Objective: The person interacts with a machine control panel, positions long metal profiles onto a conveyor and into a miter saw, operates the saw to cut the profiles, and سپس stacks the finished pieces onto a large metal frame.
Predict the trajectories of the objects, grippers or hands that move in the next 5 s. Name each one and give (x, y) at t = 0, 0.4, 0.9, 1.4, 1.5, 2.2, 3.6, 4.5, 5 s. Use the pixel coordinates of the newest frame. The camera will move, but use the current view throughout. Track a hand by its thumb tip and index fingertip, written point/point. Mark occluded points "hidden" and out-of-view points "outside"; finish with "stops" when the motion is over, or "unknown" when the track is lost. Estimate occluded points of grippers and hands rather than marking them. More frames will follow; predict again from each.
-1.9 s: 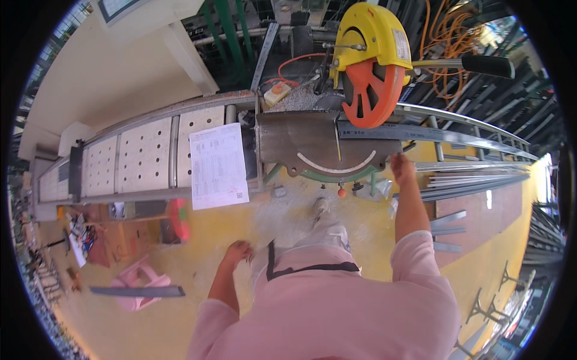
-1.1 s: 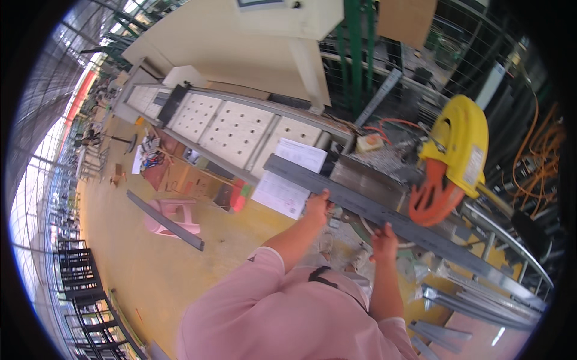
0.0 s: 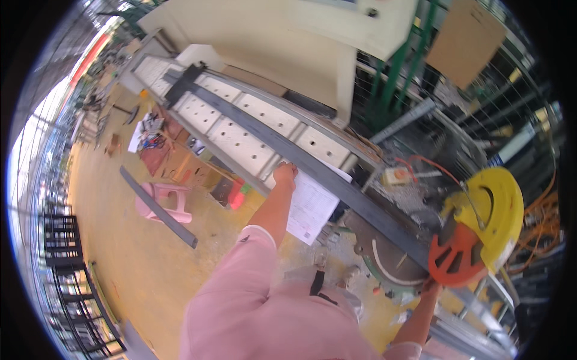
yellow miter saw head with handle: (482, 220) (482, 220) (482, 220) (471, 260) (463, 255) (472, 253) (480, 218) stops
long gray metal stock profile: (379, 219) (404, 235) (426, 253) (424, 258) (423, 257) (478, 313) (472, 297) (394, 233) (392, 226)
cut gray metal profile: hidden hidden hidden hidden hidden (296, 166) (267, 178) (254, 177) (254, 177)
left hand: (291, 165)/(290, 163) (362, 212)/(360, 219) (365, 209)/(364, 212) (364, 206)/(363, 209) (363, 206)/(362, 209) (351, 189)/(350, 192) (289, 202)/(284, 198) (357, 210)/(357, 211) (368, 214)/(368, 215)
right hand: (440, 273)/(437, 272) (431, 266)/(427, 265) (467, 274)/(463, 269) (441, 355)/(425, 350) (417, 347)/(402, 348) outside/(408, 359) (452, 282)/(450, 282) (418, 256)/(415, 255) (443, 274)/(440, 272)

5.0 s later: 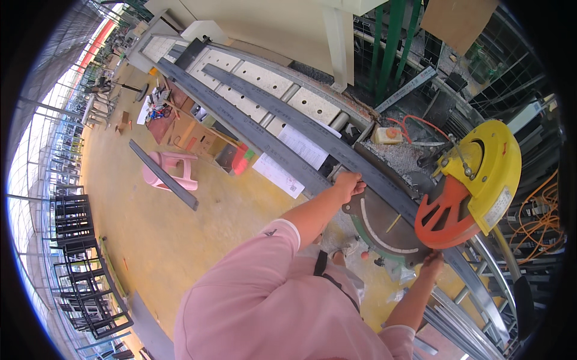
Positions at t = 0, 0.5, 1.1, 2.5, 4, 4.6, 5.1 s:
yellow miter saw head with handle: (475, 180) (475, 180) (489, 198) (481, 199) (449, 178) stops
long gray metal stock profile: (383, 187) (373, 179) (393, 193) (466, 262) (466, 262) (466, 262) hidden
cut gray metal profile: (242, 124) (242, 124) (242, 124) (242, 124) (206, 120) (147, 218) (119, 206)
cut gray metal profile: hidden hidden hidden (294, 129) (256, 107) (205, 191) (148, 189)
left hand: (361, 175)/(361, 176) (354, 170)/(355, 175) (349, 161)/(349, 167) (338, 157)/(340, 159) (225, 118)/(234, 115) (205, 186)/(213, 185) (153, 204)/(152, 200)
right hand: (440, 252)/(437, 248) (431, 239)/(428, 239) (522, 325)/(533, 266) (459, 316)/(491, 300) (337, 274)/(352, 236) (264, 320)/(270, 307) (226, 281)/(223, 257)

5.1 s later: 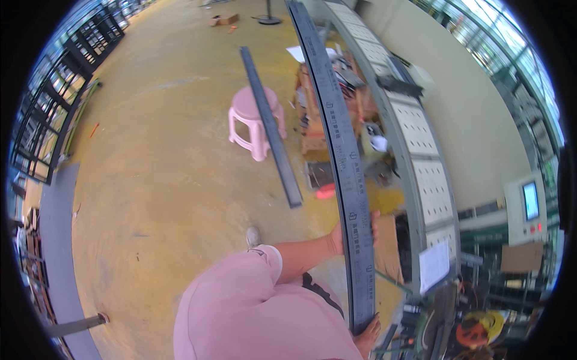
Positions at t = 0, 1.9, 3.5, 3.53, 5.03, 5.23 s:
cut gray metal profile: (350, 171) (277, 106) (166, 73) (163, 75) (82, 83) (78, 89)
cut gray metal profile: (342, 171) (274, 104) (166, 73) (163, 74) (82, 83) (78, 89)
left hand: (367, 216)/(379, 218) (164, 163)/(164, 167) (120, 115)/(121, 119) (118, 119)/(119, 122) (76, 110)/(78, 112) (74, 115)/(76, 117)
right hand: (347, 332)/(378, 317) (279, 131)/(292, 121) (177, 79)/(181, 80) (174, 79)/(178, 80) (90, 77)/(88, 80) (85, 81)/(83, 85)

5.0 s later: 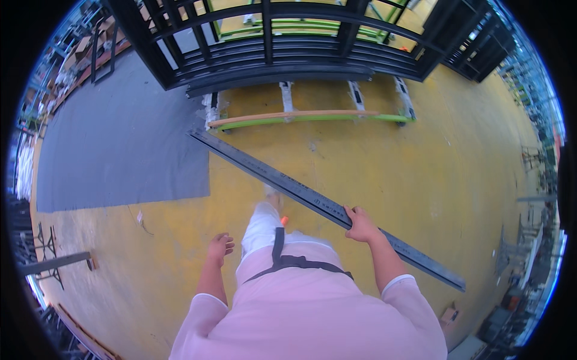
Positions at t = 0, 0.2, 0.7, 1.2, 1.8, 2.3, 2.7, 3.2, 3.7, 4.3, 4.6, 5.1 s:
cut gray metal profile: (325, 207) (314, 161) (299, 98) (281, 101) (265, 104) (261, 105) (261, 105) (258, 106) (255, 98) (250, 86) stops
cut gray metal profile: (323, 211) (313, 165) (300, 101) (282, 103) (265, 106) (262, 108) (262, 108) (267, 118) (268, 120) (271, 129) stops
black grooved window frame profile: (281, 76) (281, 76) (281, 76) (281, 76) (259, 81) (254, 76) (263, 88) (266, 95) (257, 89) stops
left hand: (227, 235)/(228, 233) (231, 192)/(232, 193) (245, 127)/(241, 127) (275, 105)/(276, 103) (272, 105)/(271, 104) (249, 84)/(252, 85) (257, 94)/(258, 94) (265, 100)/(266, 100) (263, 102)/(260, 98) (254, 96)/(252, 87) stops
right hand: (349, 234)/(347, 208) (345, 183)/(337, 161) (325, 111)/(314, 99) (306, 112)/(299, 105) (284, 72)/(284, 67) (292, 76)/(291, 74) (299, 93)/(299, 92) (300, 103)/(299, 100) (306, 100)/(306, 95) (305, 91)/(305, 87) (302, 89)/(301, 85) (297, 88)/(293, 80)

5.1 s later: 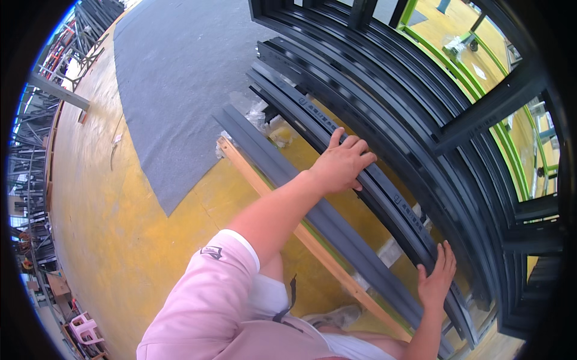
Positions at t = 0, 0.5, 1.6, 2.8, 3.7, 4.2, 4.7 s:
cut gray metal profile: (370, 173) (351, 154) (343, 165) (337, 158) (368, 174) (406, 240) (391, 222)
black grooved window frame profile: (368, 189) (358, 179) (354, 191) (355, 194) (359, 187) (402, 248) (392, 235)
left hand: (357, 185)/(374, 159) (358, 183)/(375, 162) (376, 220)/(380, 193) (379, 222)/(382, 202) (307, 134)/(314, 105) (357, 208)/(396, 182) (325, 172)/(347, 150)
right hand: (425, 265)/(439, 247) (410, 244)/(428, 220) (429, 280)/(449, 265) (429, 284)/(448, 273) (424, 285)/(447, 260) (402, 252)/(417, 243) (424, 280)/(436, 268)

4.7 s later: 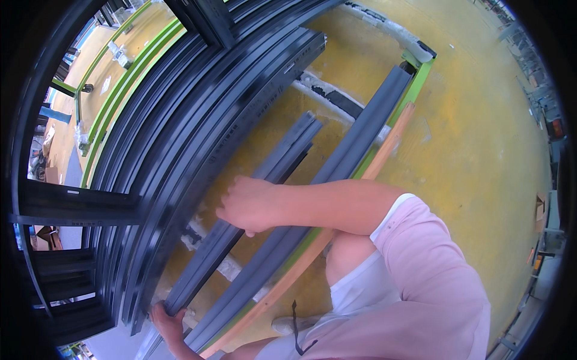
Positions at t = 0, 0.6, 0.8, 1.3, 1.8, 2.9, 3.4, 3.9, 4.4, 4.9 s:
cut gray metal profile: (227, 225) (212, 251) (212, 250) (206, 261) (219, 239) (212, 254) (187, 284) (185, 267) (190, 257) (197, 257)
black grooved window frame profile: (234, 232) (217, 260) (216, 258) (211, 268) (227, 246) (219, 260) (195, 289) (198, 272) (201, 266) (208, 265)
left hand: (185, 314)/(164, 304) (199, 301)/(169, 282) (199, 294)/(172, 285) (199, 292)/(173, 286) (200, 291)/(175, 285) (201, 291)/(178, 284) (206, 283)/(184, 271) (179, 296)/(161, 287) (201, 260)/(193, 255) (195, 273)/(186, 264)
right hand: (251, 231)/(236, 215) (232, 254)/(221, 231) (231, 253)/(222, 233) (233, 235)/(232, 220) (284, 164)/(279, 165) (266, 146)/(261, 140) (249, 239)/(227, 223) (344, 99)/(319, 80) (281, 176)/(239, 160) (262, 203)/(230, 184)

